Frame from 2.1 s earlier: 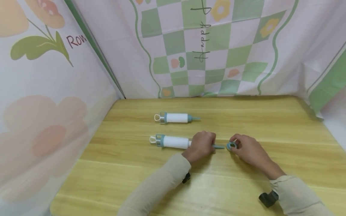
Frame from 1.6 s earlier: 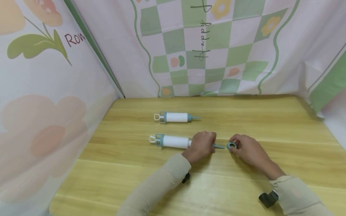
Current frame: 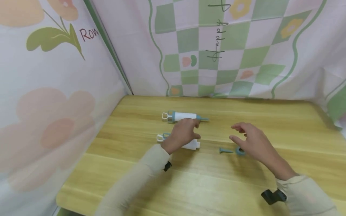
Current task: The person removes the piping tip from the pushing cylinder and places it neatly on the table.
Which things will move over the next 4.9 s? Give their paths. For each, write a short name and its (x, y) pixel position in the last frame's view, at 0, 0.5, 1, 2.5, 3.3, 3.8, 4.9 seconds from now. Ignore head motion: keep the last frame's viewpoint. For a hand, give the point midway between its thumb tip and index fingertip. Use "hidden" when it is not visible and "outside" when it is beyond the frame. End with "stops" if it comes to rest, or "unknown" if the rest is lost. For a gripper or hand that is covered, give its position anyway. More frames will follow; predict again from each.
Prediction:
left hand: (206, 133) (192, 126) (183, 116) (176, 114) (181, 117) stops
right hand: (237, 132) (228, 126) (224, 118) (217, 116) (207, 118) stops

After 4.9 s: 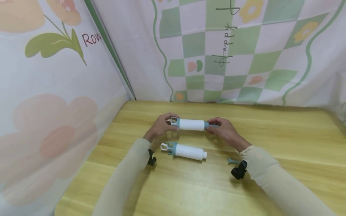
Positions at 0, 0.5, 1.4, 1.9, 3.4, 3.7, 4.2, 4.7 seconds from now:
white piping syringe cylinder: (190, 124) (197, 124) (208, 133) (208, 138) (214, 141) (213, 141) stops
teal piping tip: (214, 126) (224, 127) (240, 136) (241, 143) (246, 145) stops
teal screw collar: (207, 125) (215, 126) (231, 135) (230, 142) (239, 144) (238, 143) (236, 145) (235, 145)
left hand: (187, 124) (192, 122) (200, 130) (200, 135) (206, 139) (205, 139) stops
right hand: (215, 125) (223, 125) (238, 132) (240, 139) (252, 136) (249, 140) (245, 143) (246, 142)

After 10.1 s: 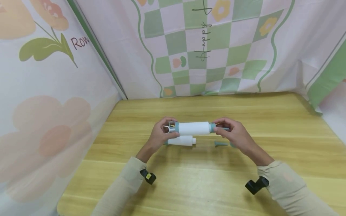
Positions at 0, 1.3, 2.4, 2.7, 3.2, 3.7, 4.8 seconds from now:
white piping syringe cylinder: (192, 128) (190, 122) (182, 112) (182, 113) (183, 115) stops
left hand: (185, 128) (183, 123) (177, 116) (177, 116) (179, 117) (179, 117) (170, 113)
right hand: (220, 126) (225, 122) (225, 123) stops

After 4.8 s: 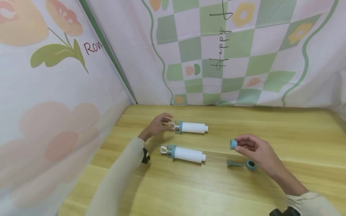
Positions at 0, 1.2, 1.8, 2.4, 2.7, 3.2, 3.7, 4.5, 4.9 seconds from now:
teal screw collar: (234, 145) hidden (229, 148) (225, 153) (222, 153) (219, 154) (219, 155) (214, 154) (215, 156)
left hand: (180, 123) (178, 132) (189, 137) (204, 146) (211, 149) (223, 155) stops

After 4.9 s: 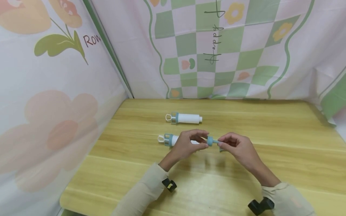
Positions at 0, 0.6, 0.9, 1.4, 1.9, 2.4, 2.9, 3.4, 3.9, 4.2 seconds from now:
teal piping tip: (216, 142) (215, 143) (207, 142) (209, 141) (209, 142) (209, 142) (205, 141) (208, 138) (212, 131) (215, 126)
teal screw collar: (210, 141) (210, 143) (209, 142) (207, 141) (208, 142) (208, 143) (209, 143) (218, 141) (227, 135) (233, 130)
left hand: (216, 140) (216, 143) (215, 142) (214, 141) (214, 142) (214, 143) (212, 140) (211, 139) (215, 134) (218, 129)
right hand: (226, 142) (223, 144) (221, 143) (221, 142) (218, 140) (216, 142) (217, 141) (226, 140) (235, 134) (241, 129)

